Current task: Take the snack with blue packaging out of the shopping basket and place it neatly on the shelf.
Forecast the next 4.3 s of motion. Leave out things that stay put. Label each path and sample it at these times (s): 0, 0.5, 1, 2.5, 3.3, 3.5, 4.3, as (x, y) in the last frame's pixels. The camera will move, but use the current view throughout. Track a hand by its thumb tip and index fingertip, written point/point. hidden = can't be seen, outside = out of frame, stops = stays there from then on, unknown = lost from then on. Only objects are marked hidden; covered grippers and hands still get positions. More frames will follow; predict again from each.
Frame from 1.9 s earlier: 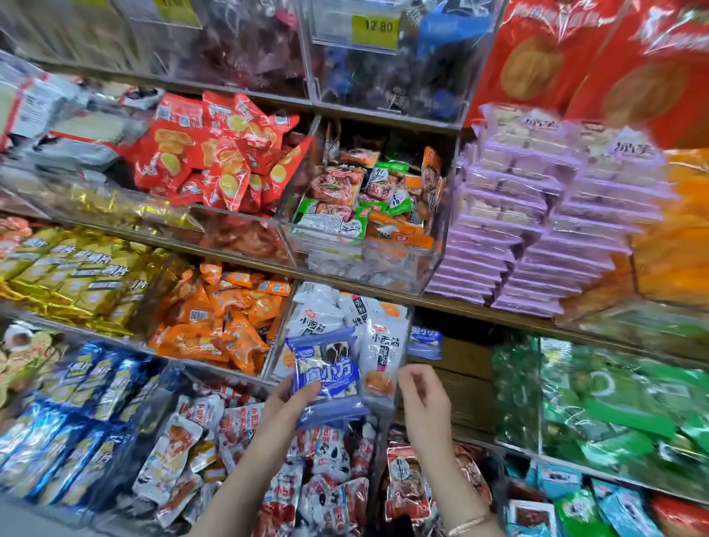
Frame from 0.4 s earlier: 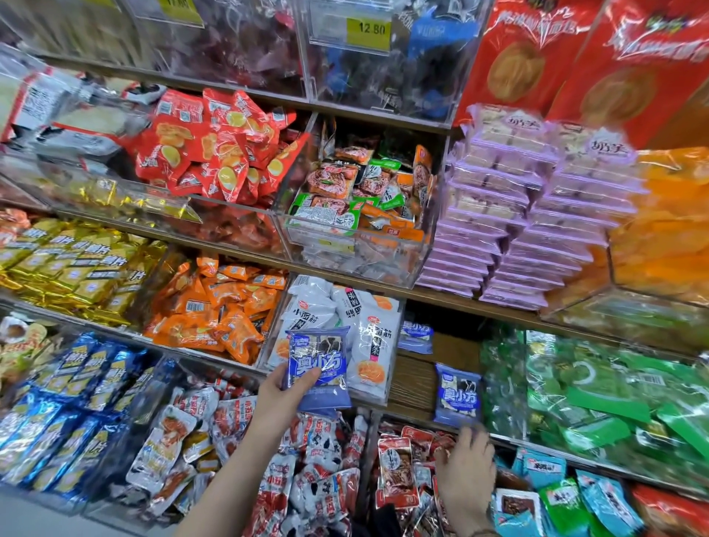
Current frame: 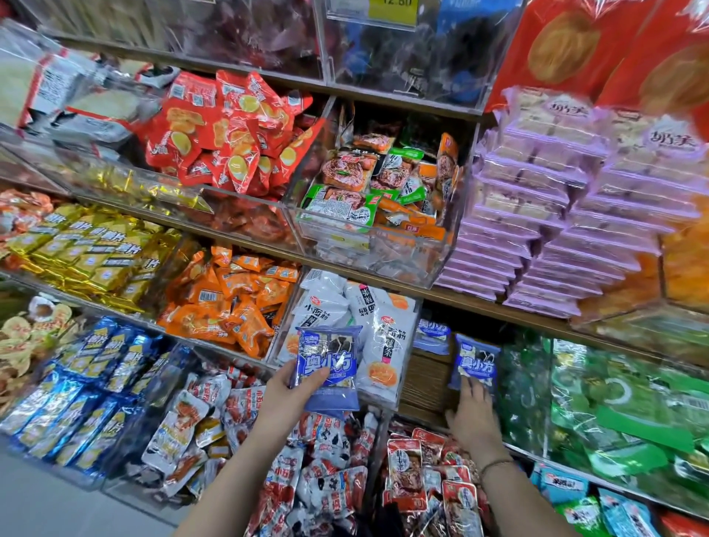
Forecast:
blue snack packet: (475, 363) (477, 347) stops
blue snack packet: (328, 364) (327, 365) (327, 361) (423, 385) stops
blue snack packet: hidden hidden hidden (324, 375) (402, 395) (443, 404) (471, 408)
left hand: (328, 366)/(309, 350) (329, 366)/(312, 355) (327, 369)/(312, 360) (321, 371)/(319, 361) (398, 399)/(388, 378) (375, 401)/(366, 383) (359, 405)/(361, 395)
right hand: (448, 407)/(465, 371) (460, 375)/(473, 350) (323, 385)/(339, 370) (437, 400)/(442, 395) (412, 408)/(412, 406) (455, 418)/(452, 418) (447, 452)/(456, 417)

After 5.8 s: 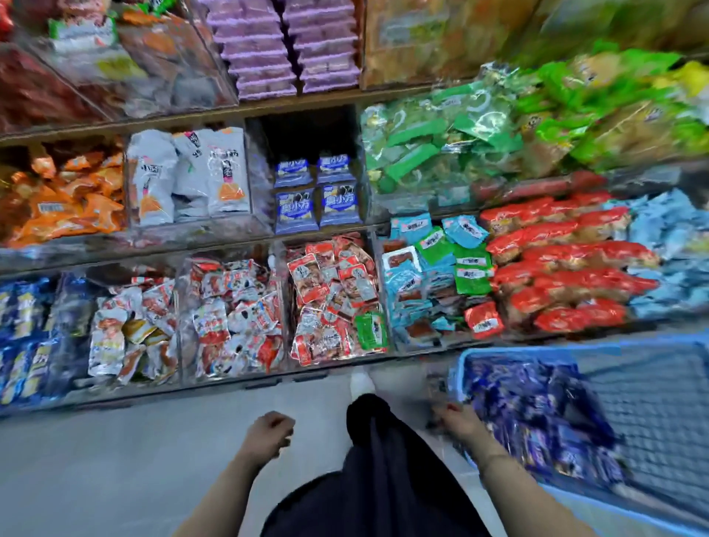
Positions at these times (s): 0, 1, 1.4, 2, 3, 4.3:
blue snack packet: hidden hidden hidden (567, 448) (563, 404) (521, 423)
blue snack packet: hidden hidden hidden hidden (589, 448) (586, 432)
left hand: (291, 423)/(292, 430) (424, 515)/(429, 524) (511, 497)/(516, 496) (529, 458)/(516, 465) (535, 424)/(537, 420) (515, 423)/(514, 415)
right hand: (442, 422)/(436, 428) (609, 499)/(601, 502) (640, 473)/(635, 479) (596, 462)/(581, 436) (576, 420)/(571, 414) (592, 435)/(596, 425)

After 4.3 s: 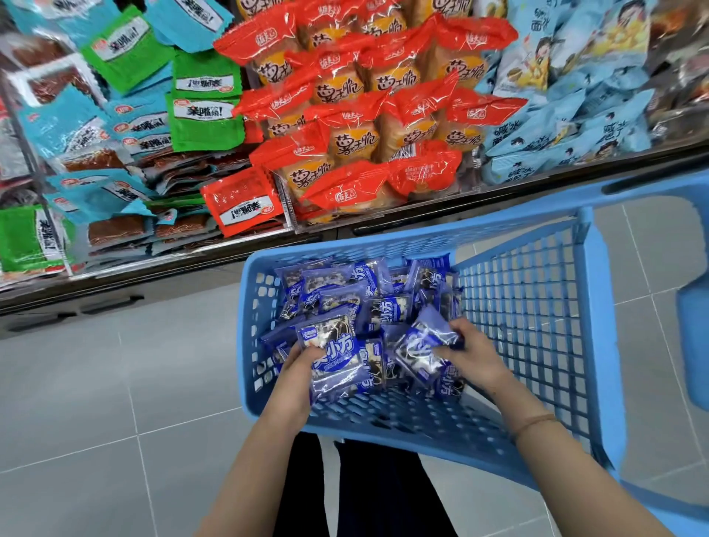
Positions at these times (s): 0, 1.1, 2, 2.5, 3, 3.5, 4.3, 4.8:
blue snack packet: (427, 347) (303, 363) (291, 361) (249, 383) (263, 392) (9, 512) outside outside
blue snack packet: hidden hidden (391, 346) (395, 347) (417, 356) (383, 373) outside outside
left hand: (327, 351)/(323, 341) (309, 357)/(305, 343) (298, 362)/(289, 340) (249, 384)/(258, 357) (271, 389)/(270, 370) outside/(33, 458) outside outside
right hand: (433, 350)/(439, 337) (395, 365)/(392, 338) (382, 343)/(370, 349) (379, 344)/(382, 358) (420, 364)/(419, 362) (403, 389)/(393, 410) outside/(22, 364) outside

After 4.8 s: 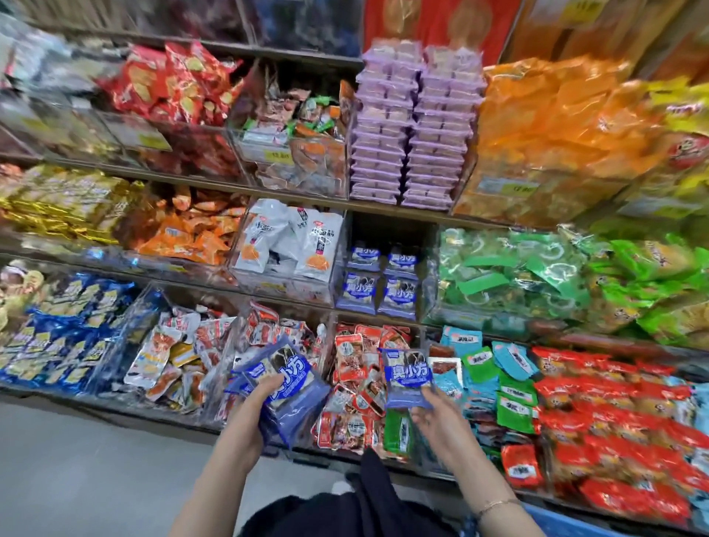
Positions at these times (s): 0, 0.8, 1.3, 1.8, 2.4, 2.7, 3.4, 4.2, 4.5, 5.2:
blue snack packet: hidden hidden hidden hidden (281, 280) (284, 285) (283, 284) (288, 275) (355, 276) (373, 255)
blue snack packet: (281, 384) (283, 262) (282, 267) (284, 261) (394, 260) (398, 256) stops
blue snack packet: (407, 376) (373, 253) (364, 249) (364, 249) (364, 249) (364, 249) (364, 249) (364, 249) (364, 249) hidden
left hand: (286, 380)/(288, 378) (278, 253)/(284, 264) (273, 252)/(281, 272) (278, 241)/(281, 258) (282, 248)/(262, 276) (285, 251)/(266, 277) (285, 252)/(269, 274) (291, 247)/(280, 265) (287, 253)/(275, 273) (283, 260)/(274, 268)
right hand: (417, 393)/(421, 385) (380, 269)/(386, 265) (377, 264)/(390, 257) (293, 260)/(302, 263) (400, 270)/(397, 276) (406, 261)/(407, 262) (361, 272)/(355, 267) (296, 279)/(303, 281) (361, 288)/(366, 291) (380, 259)/(383, 262)

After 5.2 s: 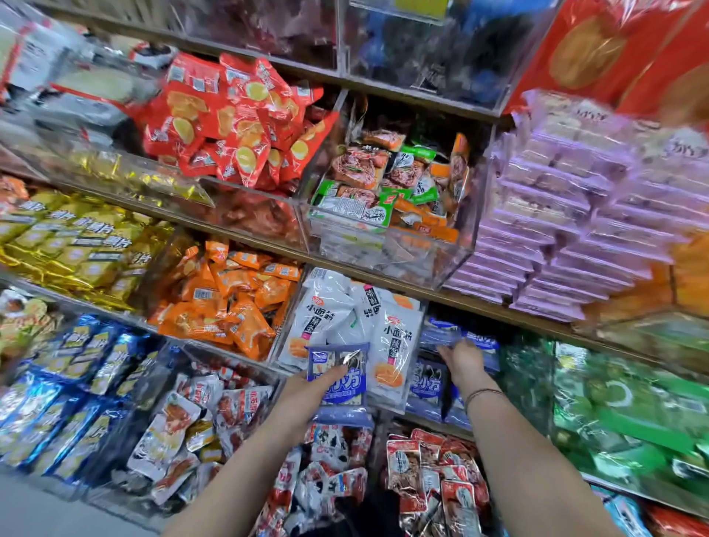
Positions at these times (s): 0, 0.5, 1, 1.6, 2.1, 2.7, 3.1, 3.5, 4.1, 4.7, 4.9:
blue snack packet: (338, 383) (345, 387) (418, 374) (479, 353) (484, 348) (486, 355) (486, 355) (486, 355) (486, 355) (486, 355) hidden
left hand: (343, 364)/(331, 375) (348, 364)/(345, 372) (426, 362)/(423, 357) (405, 383)/(384, 348) (405, 383)/(384, 348) (408, 384)/(389, 347) (421, 417)/(419, 408) outside outside outside outside
right hand: (452, 347)/(452, 344) (433, 370)/(425, 370) (430, 398)/(431, 384) (485, 370)/(484, 369) (479, 380)/(468, 370) (481, 382)/(471, 387) (528, 517)/(519, 519) outside outside outside outside

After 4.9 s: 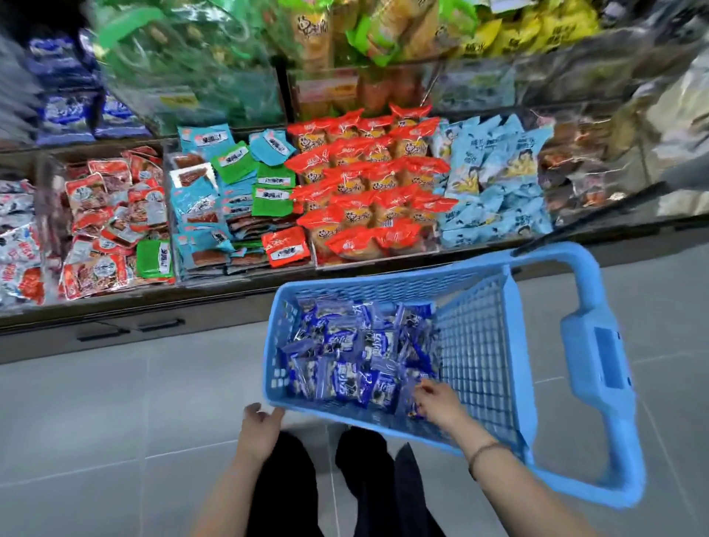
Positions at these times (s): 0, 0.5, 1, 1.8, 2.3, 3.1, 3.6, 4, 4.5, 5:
blue snack packet: hidden (405, 391) (403, 390) (374, 356) (344, 369) (262, 356) (265, 362) (303, 362) hidden hidden
blue snack packet: hidden hidden hidden hidden hidden (337, 377) (338, 375) (338, 360) (278, 371) (275, 370)
left hand: (287, 411)/(263, 412) (277, 377)/(273, 379) (278, 376)/(275, 376) (320, 357)/(326, 347) (350, 388)/(341, 354) (266, 355)/(263, 344) (273, 364)/(259, 351) (316, 351)/(310, 330) (284, 371)/(267, 354) (281, 373)/(265, 356)
right hand: (414, 392)/(412, 405) (438, 393)/(404, 357) (416, 396)/(400, 374) (378, 348)/(363, 349) (348, 376)/(341, 316) (341, 360)/(344, 349) (353, 377)/(352, 364) (335, 346)/(326, 334) (339, 335)/(344, 335) (324, 339)/(359, 334)

